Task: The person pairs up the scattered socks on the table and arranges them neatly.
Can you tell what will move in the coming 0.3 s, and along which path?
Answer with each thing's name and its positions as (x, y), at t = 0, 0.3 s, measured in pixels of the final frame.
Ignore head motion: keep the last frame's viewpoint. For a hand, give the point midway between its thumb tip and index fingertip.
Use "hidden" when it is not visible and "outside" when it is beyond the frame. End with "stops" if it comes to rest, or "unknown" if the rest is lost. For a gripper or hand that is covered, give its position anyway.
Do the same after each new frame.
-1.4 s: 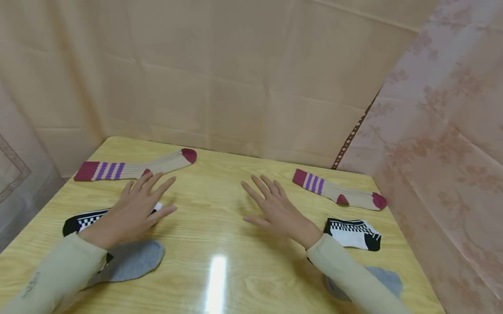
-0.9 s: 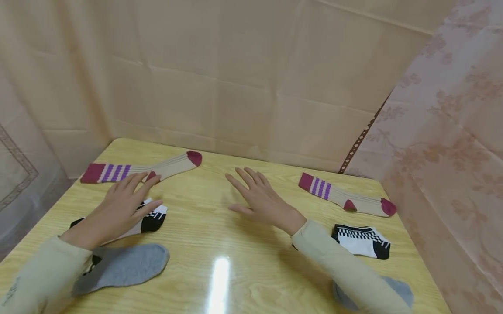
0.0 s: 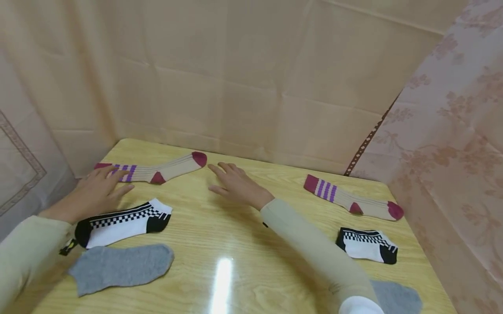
left hand: (132, 178) (122, 169)

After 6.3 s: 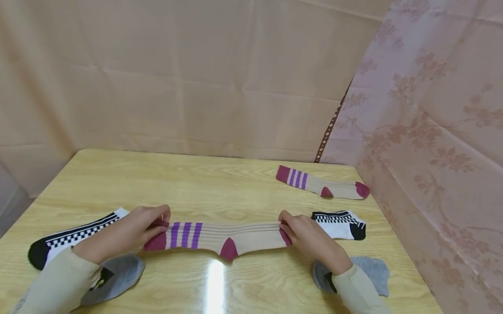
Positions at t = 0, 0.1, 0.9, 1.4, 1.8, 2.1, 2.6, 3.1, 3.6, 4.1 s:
beige sock with purple stripes: (221, 237) (222, 238) (224, 249) stops
left hand: (169, 226) (170, 227) (179, 241) (174, 230) (177, 219) (190, 211) (222, 197) (245, 188) (258, 186) (272, 188)
right hand: (280, 226) (281, 226) (279, 234) (290, 219) (303, 213) (315, 211) (331, 206) (339, 204) (342, 201) (346, 199)

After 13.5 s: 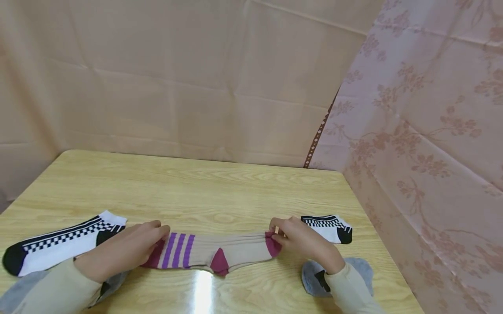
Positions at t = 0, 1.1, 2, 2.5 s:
beige sock with purple stripes: (214, 249) (212, 246) (214, 238) (218, 226)
left hand: (165, 243) (202, 272) (203, 257) (199, 237)
right hand: (272, 237) (232, 266) (235, 254) (238, 242)

